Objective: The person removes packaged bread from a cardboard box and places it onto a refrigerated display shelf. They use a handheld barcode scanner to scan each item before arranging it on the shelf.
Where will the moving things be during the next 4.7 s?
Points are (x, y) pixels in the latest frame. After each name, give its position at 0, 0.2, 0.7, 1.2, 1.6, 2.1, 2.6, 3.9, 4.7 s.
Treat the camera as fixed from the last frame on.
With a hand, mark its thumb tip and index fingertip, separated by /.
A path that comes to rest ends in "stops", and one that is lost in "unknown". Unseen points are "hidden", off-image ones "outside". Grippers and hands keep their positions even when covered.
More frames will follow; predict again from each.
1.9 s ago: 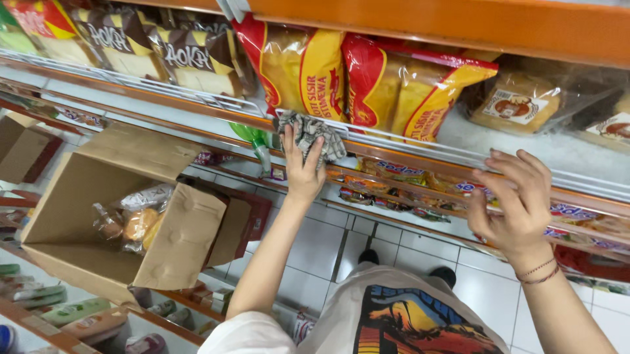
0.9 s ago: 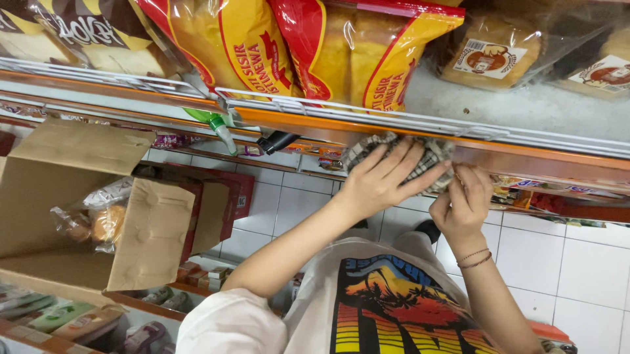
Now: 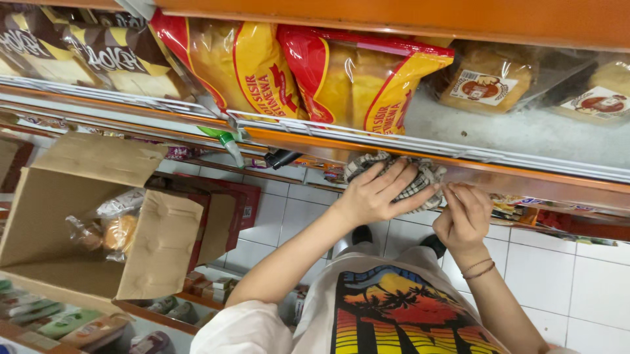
grey checkered cloth: (396, 180) (330, 162) (368, 168) (547, 207) outside outside outside (593, 207) (319, 160)
left hand: (408, 193)/(434, 185) (353, 169)/(364, 162) (396, 176)/(409, 170) (589, 237)/(627, 229) outside outside outside outside (333, 173)/(342, 178)
right hand: (454, 201)/(444, 186) (454, 198)/(442, 179) (452, 214)/(437, 194) (591, 266)/(595, 248) outside outside outside outside (425, 258)/(421, 259)

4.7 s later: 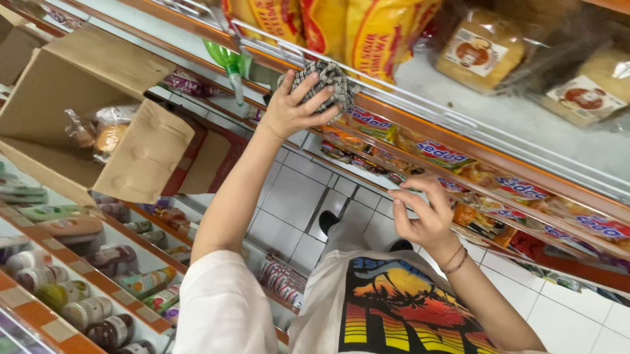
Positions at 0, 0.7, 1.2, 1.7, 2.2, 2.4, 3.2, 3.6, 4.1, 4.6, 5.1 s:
grey checkered cloth: (322, 88) (236, 96) (191, 154) (141, 118) (167, 74) (166, 69) (168, 96) stops
black barcode scanner: (253, 85) (253, 85) (253, 85) (253, 85) (253, 85) (253, 85) (253, 85) (253, 85) (253, 85) (323, 142) (282, 202)
bagged yellow butter bread with purple label: hidden (134, 154) (134, 154) (134, 154) (131, 184) (145, 184) (50, 166) (167, 180) (334, 233) (377, 253) (389, 269)
left hand: (333, 104)/(340, 106) (244, 114)/(211, 86) (181, 162)/(170, 148) (110, 164)/(105, 148) (86, 181)/(77, 163) (98, 178)/(95, 163) outside (88, 190)/(102, 169) (258, 177)/(260, 161) (303, 175)/(296, 138) (263, 252)/(277, 230)
right hand: (399, 194)/(395, 193) (309, 167)/(307, 137) (231, 162)/(222, 141) (163, 142)/(161, 117) (174, 90)/(186, 88) (173, 79)/(184, 80) (170, 104)/(175, 108) (161, 174)/(173, 155) (333, 246)/(343, 232) (385, 272)/(394, 258) (399, 298)/(416, 284)

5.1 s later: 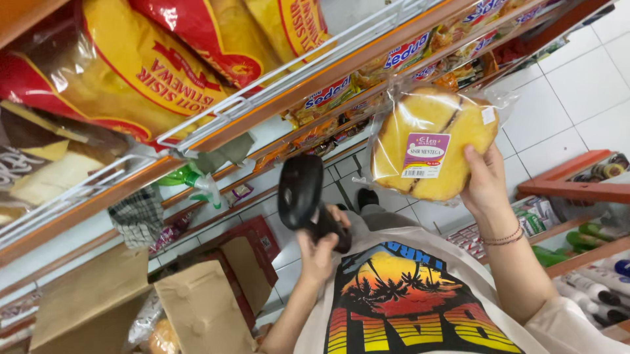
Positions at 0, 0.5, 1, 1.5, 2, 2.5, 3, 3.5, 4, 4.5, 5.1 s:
black barcode scanner: (307, 200) (383, 227) (352, 209) (414, 159) (525, 73) outside outside outside outside outside outside
bagged yellow butter bread with purple label: (433, 144) (457, 138) (518, 110) outside hidden hidden hidden hidden hidden hidden hidden
left hand: (336, 234)/(326, 209) (398, 256)/(395, 232) (404, 223)/(403, 209) (546, 123)/(557, 52) outside unknown
right hand: (467, 146)/(465, 123) (501, 149)/(500, 125) (523, 139)/(541, 105) outside unknown

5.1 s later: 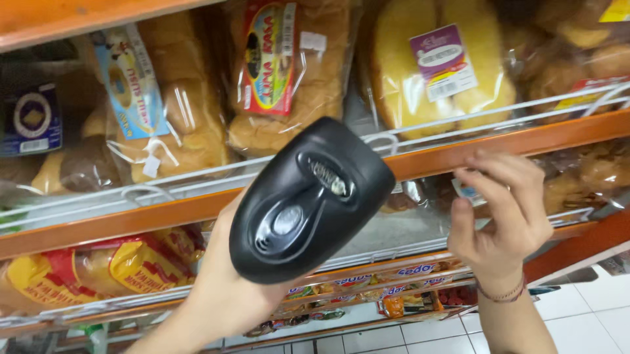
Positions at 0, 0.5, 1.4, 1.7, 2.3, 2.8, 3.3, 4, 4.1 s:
black barcode scanner: (309, 201) outside outside outside outside outside outside outside outside
left hand: (324, 258)/(317, 188) outside outside outside outside outside outside outside outside
right hand: (454, 186)/(463, 168) outside outside outside outside outside outside outside outside

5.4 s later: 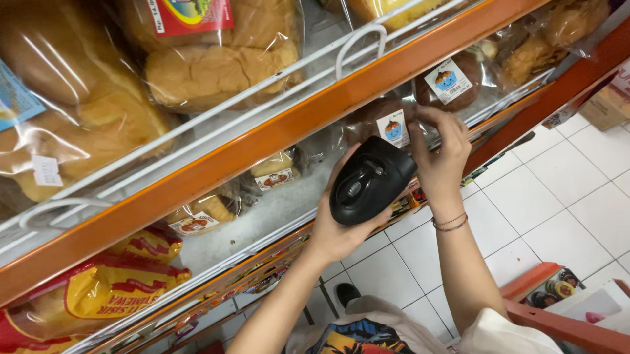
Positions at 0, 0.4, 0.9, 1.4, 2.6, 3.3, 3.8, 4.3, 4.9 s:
black barcode scanner: (370, 181) (336, 220) outside outside outside outside outside outside outside
wrapped chocolate bun with cupcake label: (382, 124) (395, 145) stops
wrapped chocolate bun with cupcake label: outside outside outside outside outside outside outside outside (393, 306)
left hand: (388, 213)/(363, 159) (360, 252)/(355, 229) outside outside outside outside outside outside outside/(356, 344)
right hand: (415, 127)/(423, 112) (409, 143)/(412, 135) (201, 348)/(192, 350) outside outside outside outside outside/(293, 319) (398, 329)/(429, 273)

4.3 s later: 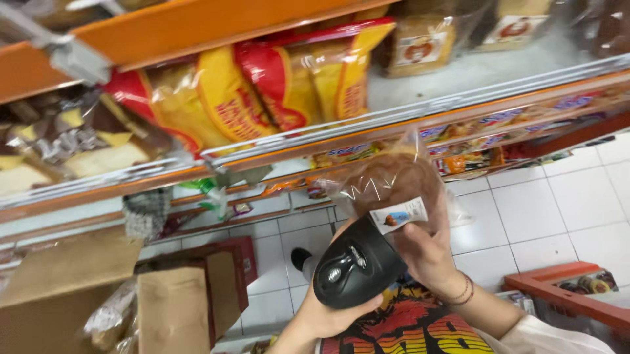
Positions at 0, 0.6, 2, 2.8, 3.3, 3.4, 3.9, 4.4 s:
black barcode scanner: (356, 264) (530, 231) outside outside (526, 155) (484, 170) (254, 315) outside
wrapped chocolate bun with cupcake label: (394, 189) (567, 184) outside outside outside outside hidden hidden
left hand: (382, 298)/(358, 226) (511, 239)/(541, 195) outside outside (534, 174)/(531, 148) (499, 186)/(490, 166) (283, 315)/(249, 303) outside
right hand: (407, 231)/(421, 184) (562, 215)/(608, 176) outside outside (594, 110)/(615, 93) (538, 135)/(554, 117) (283, 273)/(272, 267) (120, 344)/(102, 344)

